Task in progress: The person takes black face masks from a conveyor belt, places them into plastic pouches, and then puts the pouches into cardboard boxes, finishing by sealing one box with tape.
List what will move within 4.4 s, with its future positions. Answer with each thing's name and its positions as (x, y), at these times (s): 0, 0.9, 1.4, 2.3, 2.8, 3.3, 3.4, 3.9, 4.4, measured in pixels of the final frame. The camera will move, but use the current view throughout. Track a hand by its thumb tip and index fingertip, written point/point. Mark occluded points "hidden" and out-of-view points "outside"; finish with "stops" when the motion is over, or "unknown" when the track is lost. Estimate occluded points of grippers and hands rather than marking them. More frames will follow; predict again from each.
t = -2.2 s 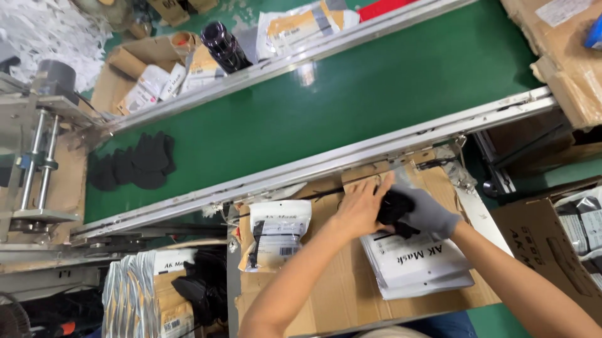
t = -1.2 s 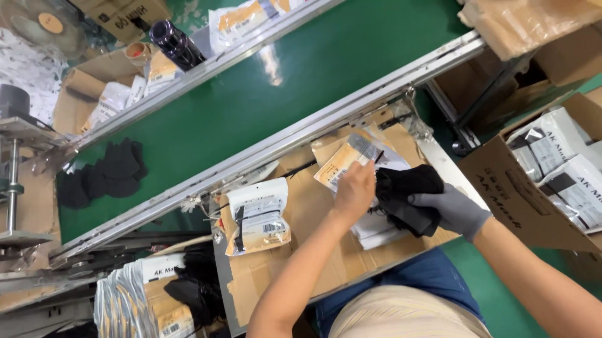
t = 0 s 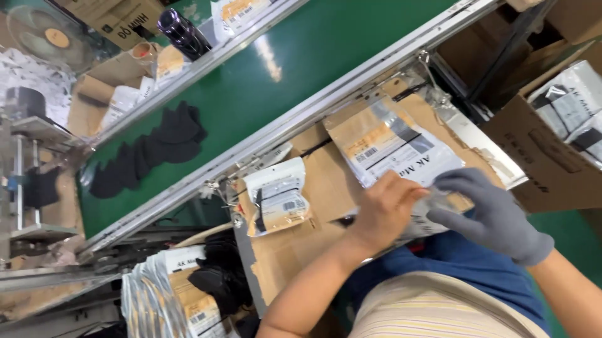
white paper slip: hidden hidden outside outside (599, 190) (576, 182) hidden hidden hidden
AK Mask cardboard box: (560, 136) (560, 136) (560, 136) (560, 136) (573, 180) (561, 177) (559, 177) (549, 168) (564, 169)
left hand: (426, 193)/(419, 191) outside outside (599, 130)/(592, 107) outside outside/(599, 132) outside/(599, 137) (590, 190)/(569, 146) (557, 140)/(512, 95)

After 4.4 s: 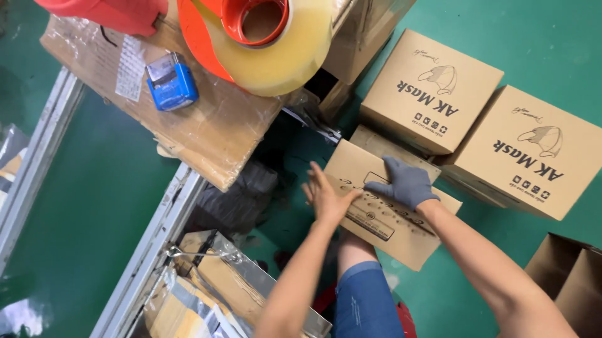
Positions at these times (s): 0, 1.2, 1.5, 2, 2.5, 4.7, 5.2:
AK Mask cardboard box: (388, 204) (394, 211) (397, 207) (399, 205) (397, 205) (373, 188) (373, 188)
orange tape dispenser with clear tape: (256, 30) (415, 198) (408, 214) (412, 214) (406, 215) (423, 113) hidden
left hand: (362, 199)/(309, 166) (347, 176)/(336, 163) (342, 176)/(334, 164) (363, 174)/(365, 179) (339, 163)/(336, 166) (447, 303)/(442, 289) outside/(155, 330)
right hand: (366, 186)/(385, 159) (427, 221)/(420, 180) (423, 228)/(414, 200) (427, 231)/(417, 194) (401, 219)/(405, 194) (392, 187)/(412, 106) unknown

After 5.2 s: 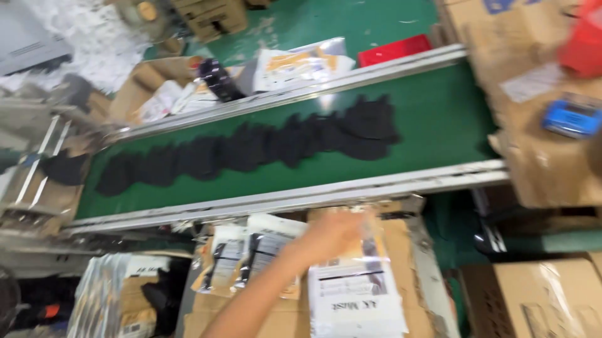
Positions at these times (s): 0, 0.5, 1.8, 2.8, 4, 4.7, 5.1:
stack of black masks: (329, 133) (358, 120) (294, 184) (335, 240) (382, 282) outside hidden
AK Mask plastic pouch: (353, 277) (353, 277) (353, 277) (353, 277) (327, 239) outside (305, 324)
left hand: (361, 238)/(370, 216) (235, 169)/(224, 136) (294, 204)/(291, 172) (329, 265)/(336, 198) (355, 268)/(357, 263) outside/(323, 337) (305, 299)/(303, 297)

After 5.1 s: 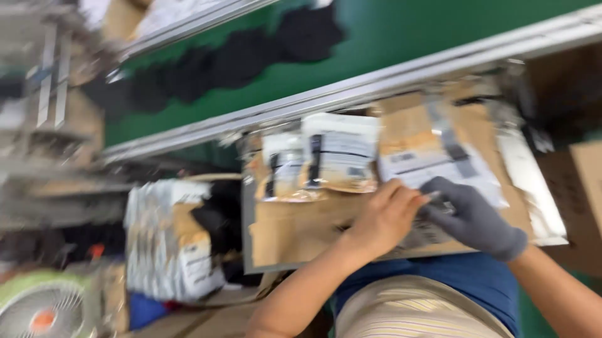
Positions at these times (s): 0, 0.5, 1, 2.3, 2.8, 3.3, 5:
AK Mask plastic pouch: (340, 153) (351, 150) hidden hidden hidden hidden (310, 159)
AK Mask cardboard box: (576, 202) (576, 202) (576, 202) outside outside outside hidden
AK Mask plastic pouch: (414, 225) (295, 163) hidden hidden hidden hidden (261, 171)
stack of black masks: (249, 52) (249, 52) (249, 52) hidden hidden hidden (340, 19)
left hand: (412, 200)/(411, 198) (284, 154)/(261, 137) (484, 128)/(486, 98) outside unknown
right hand: (423, 213)/(422, 195) (349, 190)/(339, 161) (568, 195)/(581, 179) outside outside outside unknown

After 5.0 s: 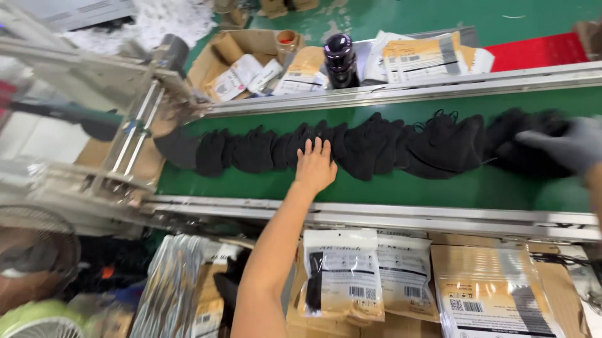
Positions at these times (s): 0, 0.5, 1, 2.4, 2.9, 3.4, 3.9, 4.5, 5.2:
stack of black masks: (503, 143) (445, 151) (496, 183) (495, 291) (515, 292) (531, 298) outside outside outside
AK Mask plastic pouch: (494, 293) (494, 293) (494, 293) (494, 293) (494, 293) (494, 293) (496, 285) (489, 280) (473, 258)
left hand: (334, 167)/(327, 139) (420, 174)/(416, 138) (403, 168)/(409, 141) (474, 297)/(482, 222) outside/(475, 335) (492, 334)/(493, 314) (484, 334)/(487, 327) (474, 325)/(474, 319) (491, 283)/(493, 279)

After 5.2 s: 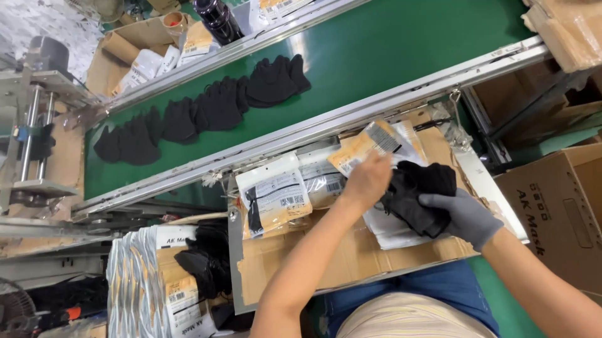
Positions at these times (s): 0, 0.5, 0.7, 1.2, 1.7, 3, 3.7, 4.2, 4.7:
stack of black masks: (420, 195) (442, 181) (439, 219) hidden hidden hidden hidden hidden hidden
AK Mask plastic pouch: (372, 153) (393, 188) (368, 222) (376, 239) (324, 181) (290, 194) stops
stack of black masks: (226, 101) (226, 101) (226, 101) (226, 101) (226, 101) (294, 75) (300, 85) (339, 109) (393, 165)
left hand: (387, 165)/(388, 161) (424, 212)/(422, 199) (426, 224)/(420, 192) (395, 210)/(396, 211) (306, 149)/(304, 152) (252, 111)/(241, 91) (312, 105)/(300, 79) (341, 120)/(325, 99) (389, 201)/(372, 129)
right hand: (428, 194)/(421, 187) (430, 220)/(423, 201) (428, 251)/(414, 234) (432, 230)/(423, 222) (387, 190)/(395, 189) (422, 80)/(440, 78) (337, 86)/(350, 65) (367, 131)/(374, 100) (396, 197)/(398, 131)

